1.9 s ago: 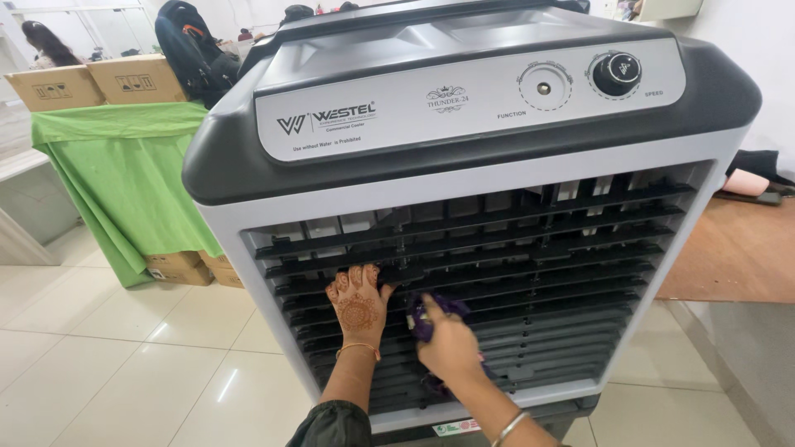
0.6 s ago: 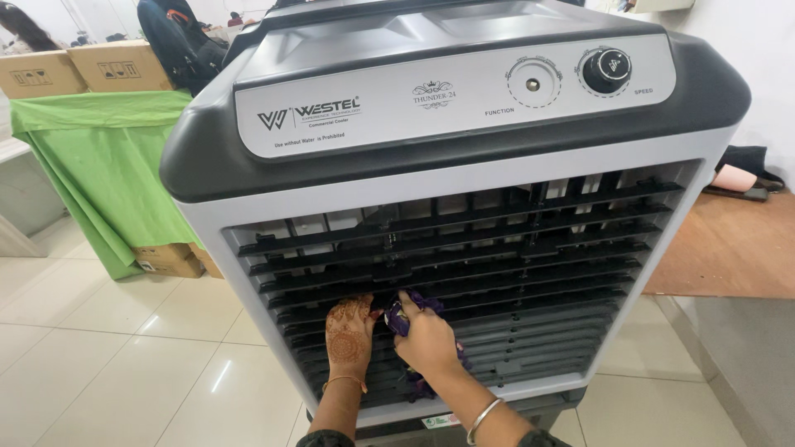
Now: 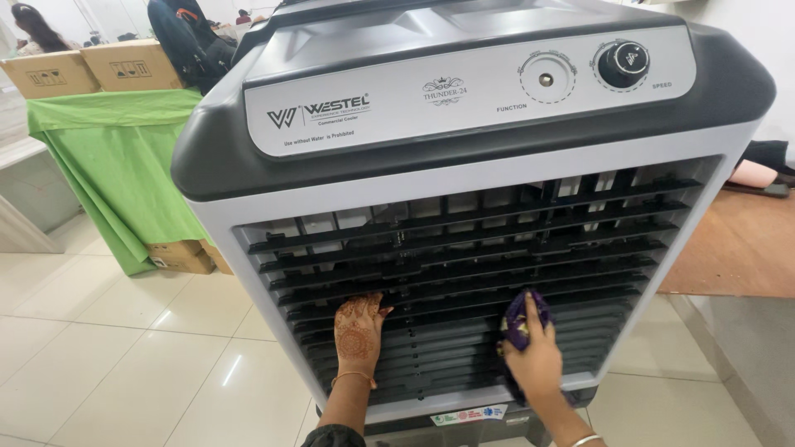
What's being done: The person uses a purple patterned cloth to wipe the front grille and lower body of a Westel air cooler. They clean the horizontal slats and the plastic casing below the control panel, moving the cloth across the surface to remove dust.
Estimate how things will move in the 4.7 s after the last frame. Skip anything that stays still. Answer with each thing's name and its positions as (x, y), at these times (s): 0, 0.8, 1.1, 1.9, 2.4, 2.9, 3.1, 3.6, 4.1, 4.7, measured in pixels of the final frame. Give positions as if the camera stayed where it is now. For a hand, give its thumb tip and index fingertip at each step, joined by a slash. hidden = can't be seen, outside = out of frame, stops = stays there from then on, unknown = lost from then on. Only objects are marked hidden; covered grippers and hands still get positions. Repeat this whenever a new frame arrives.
purple patterned cloth: (522, 325) (521, 340) (427, 351) (296, 364) (354, 349) (337, 365) (383, 358) (277, 385) (385, 368) (299, 395)
left hand: (388, 307)/(378, 294) (387, 308)/(377, 295) (393, 311)/(395, 321) (337, 328)/(318, 316) (389, 319)/(385, 306) (375, 309)/(370, 304) (415, 318)/(403, 295) (312, 359)/(304, 336) (419, 331)/(411, 312) (336, 364)/(319, 336)
right hand: (505, 344)/(528, 291) (506, 335)/(517, 292) (425, 360)/(426, 325) (481, 301)/(472, 275) (480, 296)/(469, 272) (485, 298)/(472, 280) stops

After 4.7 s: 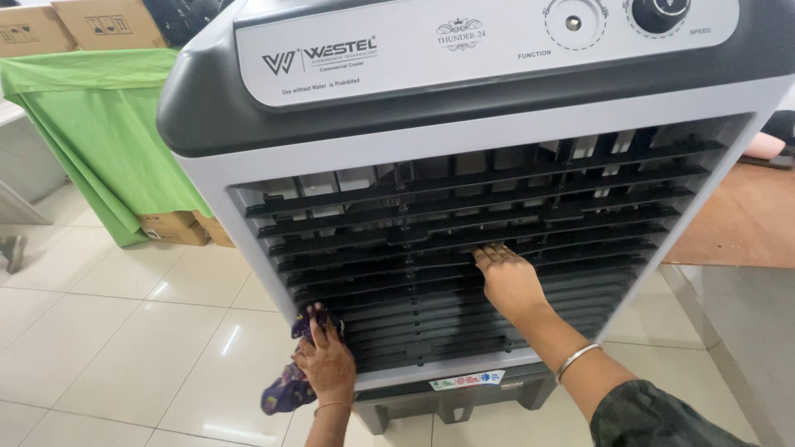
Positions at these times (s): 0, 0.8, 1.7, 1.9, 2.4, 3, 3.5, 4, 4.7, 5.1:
purple patterned cloth: (298, 366) (292, 370) (329, 368) (281, 386) (423, 356) (529, 358) (569, 345) (565, 305) (572, 312) (584, 316)
upper dark grey louver slats: (478, 214) (478, 219) (477, 216) (477, 216) (473, 213) (473, 229) stops
lower dark grey louver slats: (465, 318) (465, 318) (465, 318) (465, 318) (465, 318) (465, 318) (465, 318) (471, 315) (475, 319) (483, 317)
left hand: (336, 336)/(317, 308) (337, 333)/(326, 308) (358, 347)/(361, 319) (321, 351)/(317, 327) (449, 350)/(435, 320) (534, 315)/(517, 295) (481, 301)/(481, 291) (494, 309)/(477, 293) (468, 307)/(465, 294) (469, 310)/(465, 296)
right hand: (493, 268)/(478, 249) (483, 263)/(477, 251) (486, 265)/(478, 253) (483, 264)/(478, 253) (483, 263)/(478, 252) (521, 302)/(526, 274) (570, 313)/(583, 299) (560, 318)/(543, 284) (558, 318)/(542, 285) (562, 335)/(560, 295)

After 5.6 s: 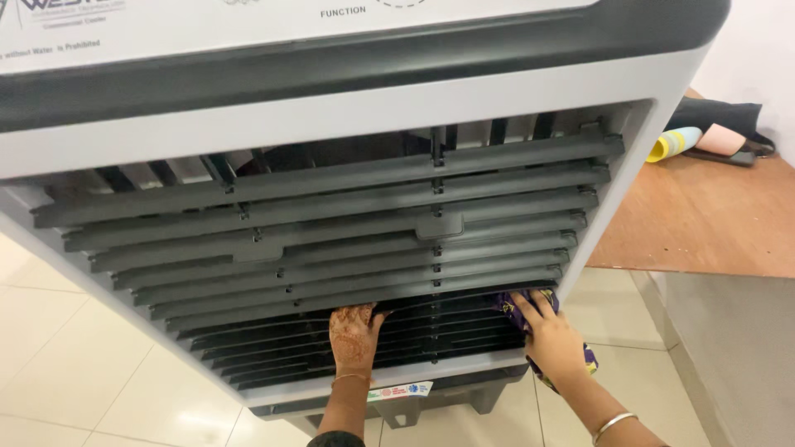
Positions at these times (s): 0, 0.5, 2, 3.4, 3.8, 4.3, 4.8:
purple patterned cloth: (542, 323) (492, 346) (466, 362) (523, 330) (476, 326) (521, 328) (467, 337)
right hand: (534, 337)/(515, 292) (469, 332)/(452, 296) (450, 341)/(437, 311) (536, 305)/(521, 285) (472, 308)/(454, 295) (526, 299)/(519, 281) (463, 308)/(451, 291)

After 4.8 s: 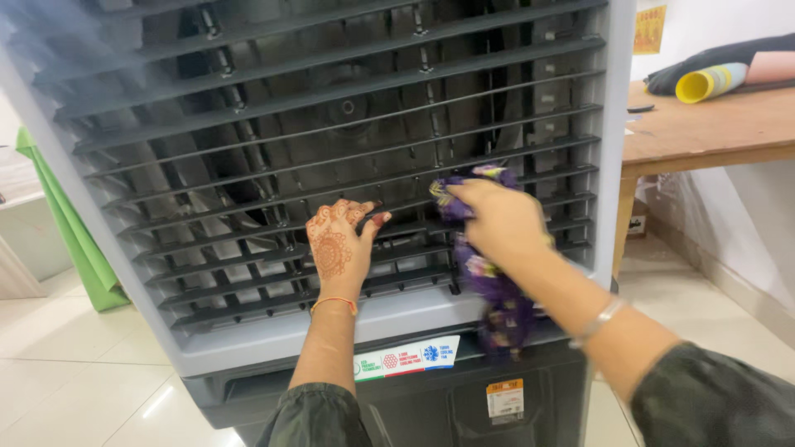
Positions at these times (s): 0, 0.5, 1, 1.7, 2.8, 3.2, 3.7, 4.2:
purple patterned cloth: (491, 261) (602, 256) (471, 294) (577, 284) (555, 314) (484, 310) (519, 311) (558, 324)
left hand: (387, 216)/(374, 209) (389, 219)/(369, 203) (378, 222)/(366, 199) (393, 238)/(387, 222) (390, 233)/(384, 233) (386, 244)/(379, 230) (400, 259)/(393, 256) (398, 257)/(393, 253)
right hand: (479, 214)/(460, 185) (609, 213)/(574, 180) (462, 262)/(431, 231) (591, 222)/(568, 189) (578, 261)/(550, 221) (463, 259)/(457, 242) (532, 250)/(513, 230) (573, 292)/(554, 245)

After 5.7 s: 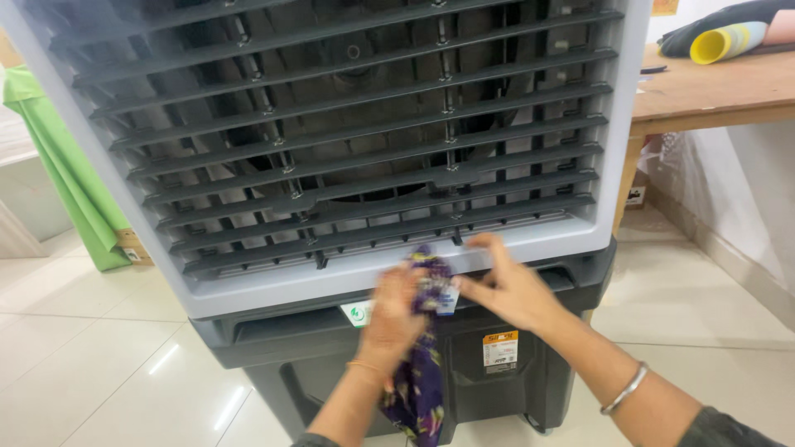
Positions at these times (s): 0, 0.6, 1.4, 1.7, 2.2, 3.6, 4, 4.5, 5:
purple patterned cloth: (422, 341) (392, 301) (240, 350) (269, 347) (312, 339) (303, 324) (302, 331) (235, 340) (345, 366)
left hand: (420, 311)/(422, 268) (439, 263)/(425, 251) (226, 308)/(206, 289) (264, 288)/(248, 275) (314, 278)/(295, 265) (342, 290)/(321, 276) (344, 293)/(322, 278) (250, 293)/(228, 278) (322, 325)/(327, 299)
right hand: (464, 279)/(473, 250) (475, 285)/(508, 233) (482, 285)/(501, 237) (485, 284)/(500, 236) (486, 286)/(500, 236) (470, 290)/(503, 241) (354, 326)/(363, 269) (347, 323)/(352, 267) (346, 380)/(360, 320)

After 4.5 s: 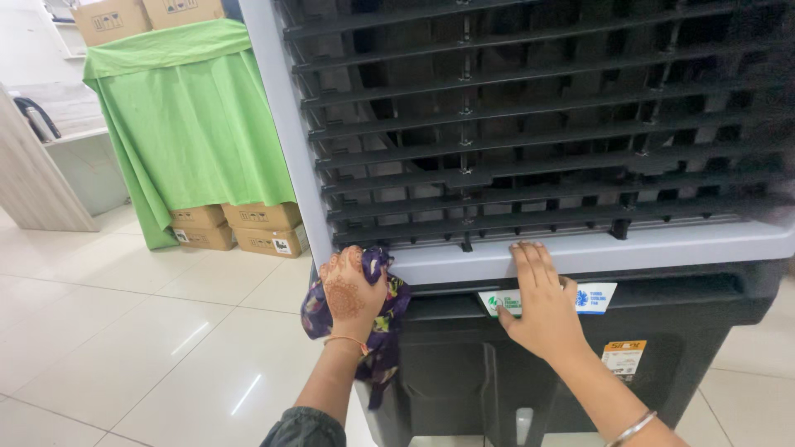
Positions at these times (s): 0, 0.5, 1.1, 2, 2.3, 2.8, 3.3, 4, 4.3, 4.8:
purple patterned cloth: (366, 317) (504, 356) (559, 262) (562, 267) (506, 280) (557, 287) (445, 328) (456, 326) (624, 311) (662, 317)
left hand: (381, 268)/(361, 250) (484, 307)/(482, 279) (417, 259)/(397, 250) (406, 276)/(395, 256) (413, 278)/(403, 255) (408, 275)/(399, 253) (414, 278)/(400, 256) (410, 276)/(401, 258) (406, 275)/(391, 257) (610, 333)/(601, 292)
right hand: (499, 308)/(514, 245) (505, 372)/(507, 306) (518, 262)/(547, 228) (545, 265)/(559, 233) (508, 302)/(490, 267) (549, 308)/(546, 279) (437, 342)/(415, 316) (454, 340)/(428, 321) (623, 335)/(616, 316) (625, 329)/(630, 296)

